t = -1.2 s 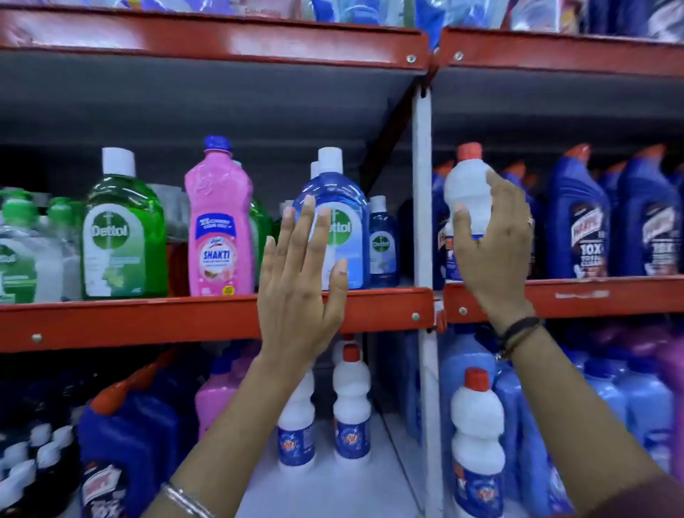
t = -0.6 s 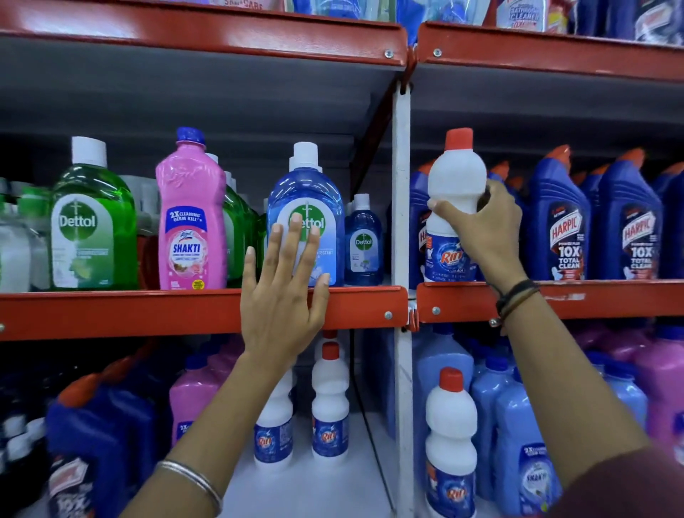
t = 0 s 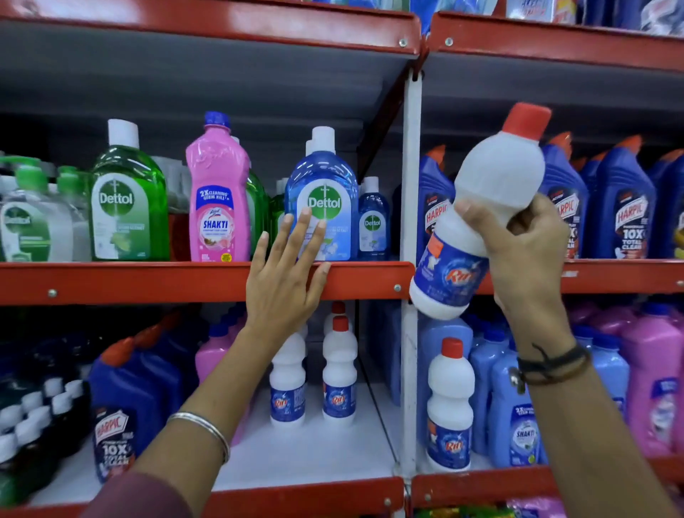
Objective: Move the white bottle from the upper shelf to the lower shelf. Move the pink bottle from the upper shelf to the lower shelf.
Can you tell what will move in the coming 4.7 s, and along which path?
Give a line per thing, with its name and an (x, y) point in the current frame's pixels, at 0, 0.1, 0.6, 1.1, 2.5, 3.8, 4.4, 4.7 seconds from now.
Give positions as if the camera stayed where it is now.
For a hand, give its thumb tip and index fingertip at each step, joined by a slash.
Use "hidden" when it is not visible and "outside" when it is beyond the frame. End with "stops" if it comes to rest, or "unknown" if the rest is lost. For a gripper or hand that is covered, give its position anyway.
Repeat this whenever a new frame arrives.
white Rin bottle with red cap: (481, 214) (456, 254) (357, 390) (342, 393) (275, 400) stops
white Rin bottle with red cap: (450, 406) (450, 406) (450, 406) (450, 406) (411, 391) (338, 394) stops
pink Shakti bottle with blue cap: (218, 191) (218, 191) (218, 191) (218, 191) (218, 191) (218, 191) (214, 190) (225, 176)
left hand: (324, 260)/(317, 219) (322, 262)/(317, 223) (322, 262)/(319, 225) (322, 261)/(319, 225) (240, 270)/(229, 231) (215, 276)/(210, 236) (154, 274)/(147, 232) (153, 274)/(147, 232)
right hand: (462, 198)/(489, 187) (439, 243)/(463, 222) (341, 393)/(363, 356) (330, 393)/(348, 366) (385, 386)/(428, 352) (246, 379)/(289, 381) (192, 213)/(240, 185) (200, 205)/(248, 180)

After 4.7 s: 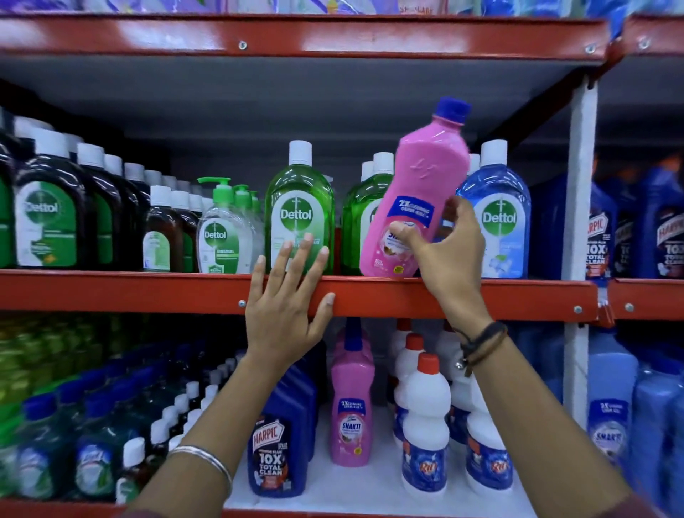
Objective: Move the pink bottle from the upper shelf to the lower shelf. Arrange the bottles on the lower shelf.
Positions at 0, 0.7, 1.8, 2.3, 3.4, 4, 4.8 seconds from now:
pink Shakti bottle with blue cap: (416, 192) (403, 349) (351, 419) stops
left hand: (328, 288)/(320, 248) (327, 291)/(318, 250) (324, 296)/(317, 258) (468, 440)/(465, 398) (481, 443)/(485, 426) (408, 436)/(411, 416) (351, 458)/(353, 429)
right hand: (393, 222)/(433, 196) (388, 384)/(415, 345) (349, 454)/(365, 414) (533, 441)/(517, 418) (559, 456)/(529, 434) (476, 444)/(448, 432) (428, 468)/(405, 440)

